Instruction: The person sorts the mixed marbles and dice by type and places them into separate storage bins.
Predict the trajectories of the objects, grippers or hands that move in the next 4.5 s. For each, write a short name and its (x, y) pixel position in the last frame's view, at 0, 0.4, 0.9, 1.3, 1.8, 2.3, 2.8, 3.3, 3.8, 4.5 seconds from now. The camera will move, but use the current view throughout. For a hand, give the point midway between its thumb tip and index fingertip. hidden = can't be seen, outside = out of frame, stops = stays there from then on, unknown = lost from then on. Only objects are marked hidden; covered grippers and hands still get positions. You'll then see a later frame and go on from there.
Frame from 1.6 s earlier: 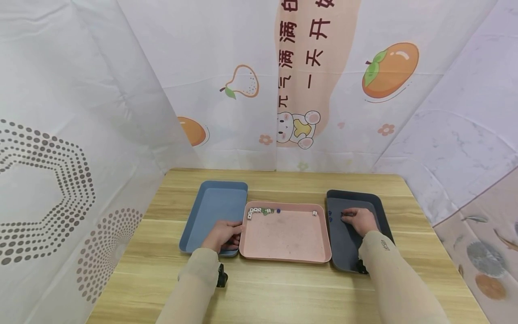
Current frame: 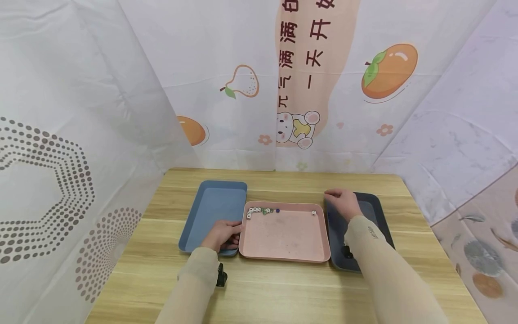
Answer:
right hand: (325, 196) (309, 195) (295, 200) (286, 207) (280, 211) (278, 213) (276, 214) (275, 215) (274, 216) (269, 220)

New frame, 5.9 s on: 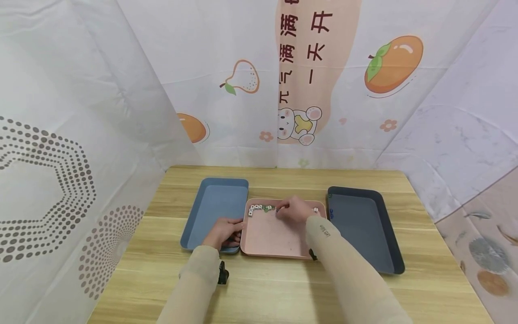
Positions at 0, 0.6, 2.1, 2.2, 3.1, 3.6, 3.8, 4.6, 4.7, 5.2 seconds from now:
dark blue marble: (278, 209) (295, 200) (335, 199) (337, 199) (349, 208) (351, 212) (351, 212) (350, 212) (350, 212) (337, 210)
right hand: (274, 215) (293, 203) (334, 200) (336, 201) (348, 209) (349, 214) stops

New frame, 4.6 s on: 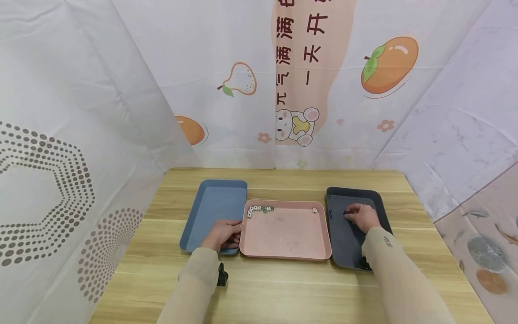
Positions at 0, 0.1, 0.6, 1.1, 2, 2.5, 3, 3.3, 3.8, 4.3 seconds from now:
dark blue marble: (346, 212) (346, 213) (333, 210) (333, 210) (333, 210) (333, 210) (333, 210) (333, 210) (333, 210) hidden
right hand: (347, 217) (347, 217) (348, 216) (353, 211) (333, 220) (328, 230) (328, 233) (327, 232) stops

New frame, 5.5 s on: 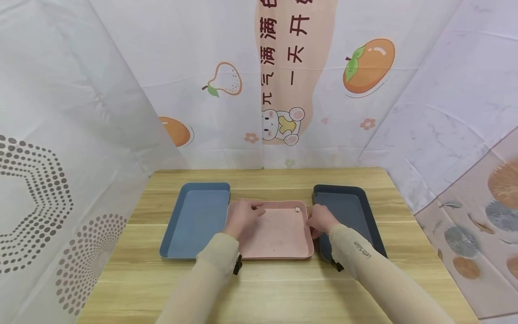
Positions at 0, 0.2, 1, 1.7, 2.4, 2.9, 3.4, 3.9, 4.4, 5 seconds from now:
white die: (297, 210) (297, 210) (297, 210) (297, 210) (297, 210) (296, 210) (299, 214) (299, 216) (298, 215) (282, 208)
left hand: (263, 209) (271, 208) (287, 208) (292, 211) (295, 215) (298, 215) (300, 219) (302, 220) (300, 220) (283, 211)

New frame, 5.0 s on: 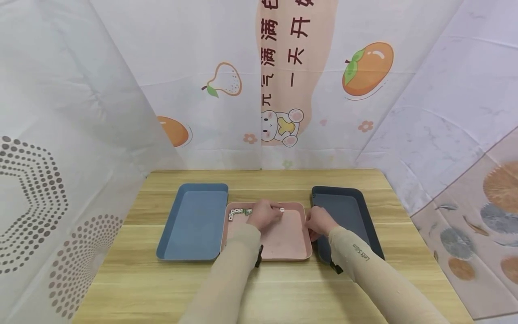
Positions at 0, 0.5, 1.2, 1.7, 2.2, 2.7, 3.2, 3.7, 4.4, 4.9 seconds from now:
white die: (282, 210) (256, 202) (230, 199) (220, 198) (220, 198) (220, 201) (221, 202) (222, 204) stops
left hand: (282, 213) (257, 204) (228, 201) (219, 200) (218, 201) (217, 203) (219, 205) stops

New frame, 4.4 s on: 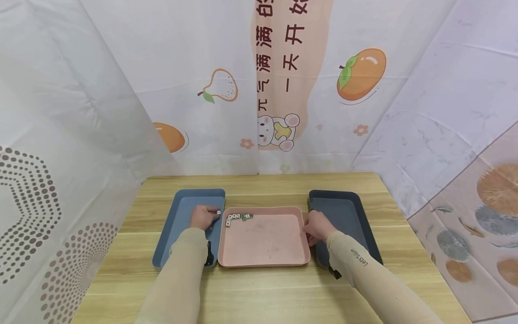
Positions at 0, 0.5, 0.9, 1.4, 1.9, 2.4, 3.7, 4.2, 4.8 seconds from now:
left hand: (216, 214) (216, 215) (214, 213) (211, 205) (216, 206) (222, 213) (227, 225) stops

